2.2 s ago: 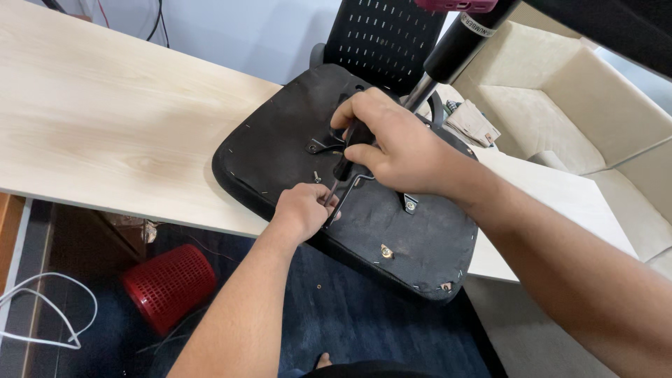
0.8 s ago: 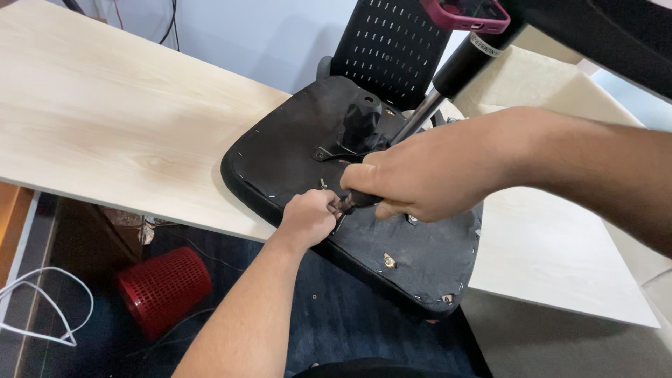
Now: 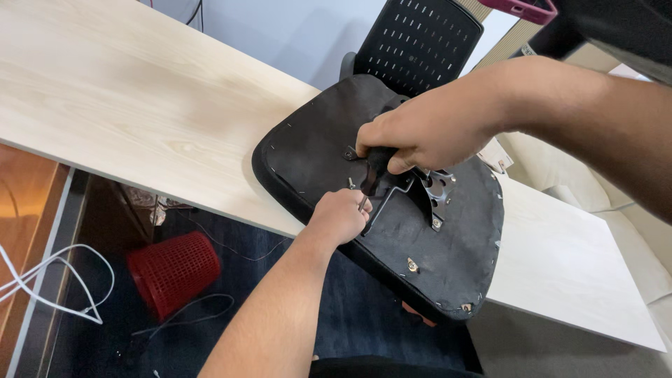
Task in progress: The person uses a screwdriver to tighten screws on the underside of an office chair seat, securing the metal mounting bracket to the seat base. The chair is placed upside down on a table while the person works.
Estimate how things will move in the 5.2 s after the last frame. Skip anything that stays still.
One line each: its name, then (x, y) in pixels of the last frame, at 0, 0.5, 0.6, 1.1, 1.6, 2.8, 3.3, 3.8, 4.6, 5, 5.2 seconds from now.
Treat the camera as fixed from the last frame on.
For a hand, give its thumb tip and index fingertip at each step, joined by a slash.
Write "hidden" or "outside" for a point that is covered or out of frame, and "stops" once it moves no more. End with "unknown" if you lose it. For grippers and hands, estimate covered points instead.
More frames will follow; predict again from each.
black-handled screwdriver: (373, 174) (365, 167) (364, 164) (377, 169) (381, 165) (388, 161) (393, 164) (395, 159) (387, 166) (382, 170) (390, 169)
left hand: (363, 213)/(367, 211) (363, 214)/(368, 212) (359, 212)/(364, 209) (352, 211)/(358, 203) (352, 213)/(360, 207) (353, 217)/(361, 205) (352, 216)/(358, 206) (347, 223)/(354, 207) (349, 215)/(357, 202) stops
right hand: (391, 175)/(370, 160) (366, 160)/(346, 146) (361, 152)/(350, 138) (383, 156)/(385, 134) (379, 146)/(386, 122) (390, 140)/(394, 99) (404, 144)/(410, 108) (409, 139)/(405, 105) (390, 148)/(404, 123) (393, 161)/(399, 131) (403, 157)/(403, 122)

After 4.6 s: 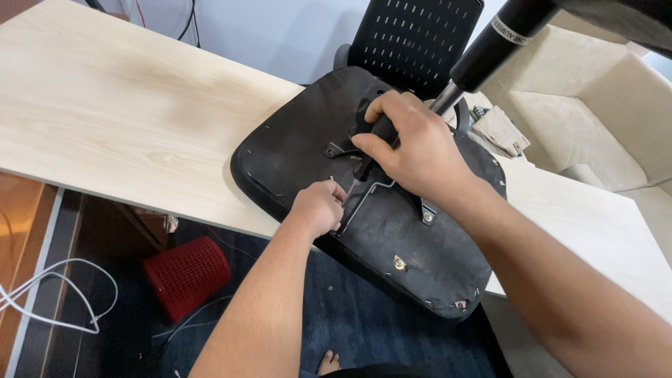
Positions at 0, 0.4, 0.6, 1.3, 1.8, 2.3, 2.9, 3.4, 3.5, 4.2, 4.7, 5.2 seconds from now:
black-handled screwdriver: (366, 163) (362, 168) (370, 165) (370, 172) (369, 171) (375, 169) (368, 170) (379, 164) (382, 163) (388, 167) (370, 163) (374, 163)
left hand: (336, 215)/(344, 201) (336, 214)/(344, 201) (333, 215)/(346, 203) (336, 219)/(347, 194) (349, 220)/(347, 207) (343, 218)/(346, 205) (342, 211)/(347, 200) (394, 179)/(379, 170) (392, 177)/(383, 167) (383, 180)/(383, 164) (374, 177)/(368, 163) (375, 182)/(368, 164)
right hand: (361, 145)/(374, 117) (365, 158)/(370, 126) (374, 154)/(371, 117) (376, 156)/(379, 129) (368, 156)/(374, 132) (380, 155)/(382, 138) (375, 163)/(371, 133) (388, 166)/(387, 138) (392, 167)/(386, 143) (399, 173)/(390, 154) (375, 164)/(372, 139) (376, 164)/(380, 140)

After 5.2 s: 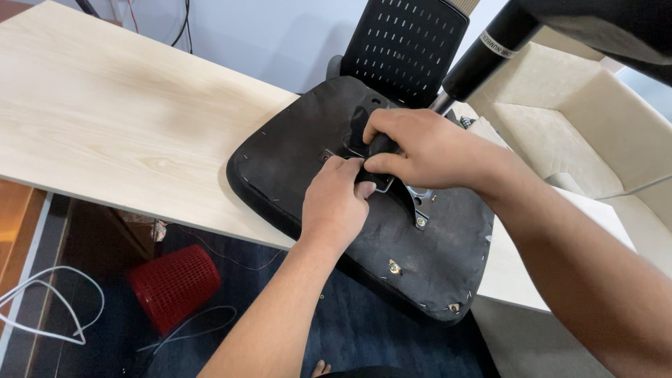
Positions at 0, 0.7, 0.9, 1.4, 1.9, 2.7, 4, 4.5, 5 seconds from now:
black-handled screwdriver: (369, 166) (372, 169) (369, 174) (372, 166) (372, 161) (368, 166) (375, 171) (362, 181) (363, 180)
left hand: (369, 185)/(362, 168) (374, 186)/(371, 165) (382, 185)/(370, 166) (383, 177)/(370, 151) (383, 177)/(376, 160) (384, 177)/(369, 151) (356, 176)/(364, 166) (335, 219)/(340, 213) (335, 224)/(338, 222)
right hand: (371, 167)/(375, 143) (381, 176)/(371, 154) (369, 164)/(384, 154) (368, 153)/(371, 138) (379, 162)/(376, 140) (367, 156)/(383, 131) (388, 150)/(379, 140) (366, 166)/(369, 136) (369, 170)/(370, 137)

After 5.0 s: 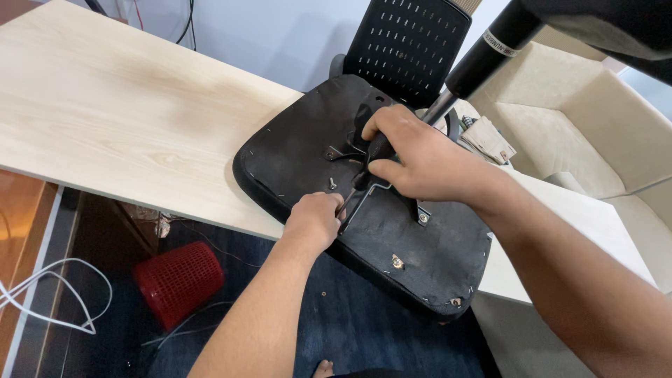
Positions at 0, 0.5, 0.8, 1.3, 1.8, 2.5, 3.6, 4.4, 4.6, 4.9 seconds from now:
right hand: (369, 166)/(370, 134) (366, 163)/(376, 138) (367, 165)/(376, 141) (368, 167)/(364, 137) (373, 157)/(364, 124) (353, 161)/(355, 130) (368, 162)/(351, 123) (354, 154)/(349, 129) (352, 153)/(340, 128) (356, 153)/(354, 132)

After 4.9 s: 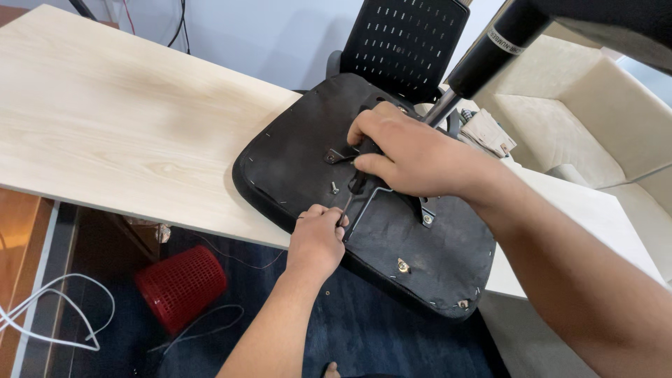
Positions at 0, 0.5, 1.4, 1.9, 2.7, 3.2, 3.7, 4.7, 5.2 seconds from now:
black-handled screwdriver: (359, 181) (365, 180) (364, 176) (373, 169) (380, 168) stops
left hand: (338, 228)/(343, 224) (335, 230)/(341, 226) (359, 188)/(357, 164) (378, 180)/(368, 158) (391, 187)/(382, 169) (388, 186)/(383, 166) (383, 190)/(384, 167) (387, 187)/(381, 171) (389, 193)/(381, 177)
right hand: (356, 163)/(354, 141) (369, 168)/(369, 145) (344, 156)/(386, 140) (369, 164)/(373, 150) (380, 163)/(392, 145) (386, 166)/(392, 151) (379, 172)/(384, 159) (387, 179)/(382, 155) (383, 176)/(389, 157)

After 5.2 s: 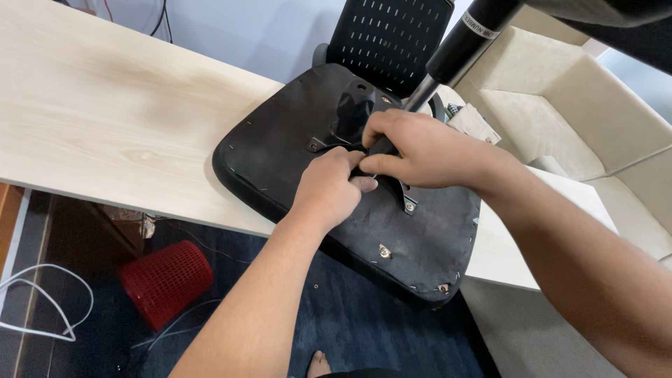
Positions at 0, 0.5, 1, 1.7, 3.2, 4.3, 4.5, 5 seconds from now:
black-handled screwdriver: (366, 161) (363, 162) (360, 163) (359, 161) (363, 164) (360, 169) (356, 177) (356, 175)
left hand: (374, 181)/(367, 166) (372, 179)/(364, 163) (372, 180)/(359, 166) (364, 177)/(362, 153) (373, 185)/(364, 167) (367, 186)/(364, 162) (353, 202)/(348, 183) (342, 213)/(334, 199)
right hand: (368, 163)/(374, 145) (360, 150)/(374, 137) (356, 153)/(377, 144) (366, 158)/(374, 138) (363, 152)/(380, 146) (371, 172)/(369, 148) (365, 172)/(372, 151) (371, 176)/(368, 153)

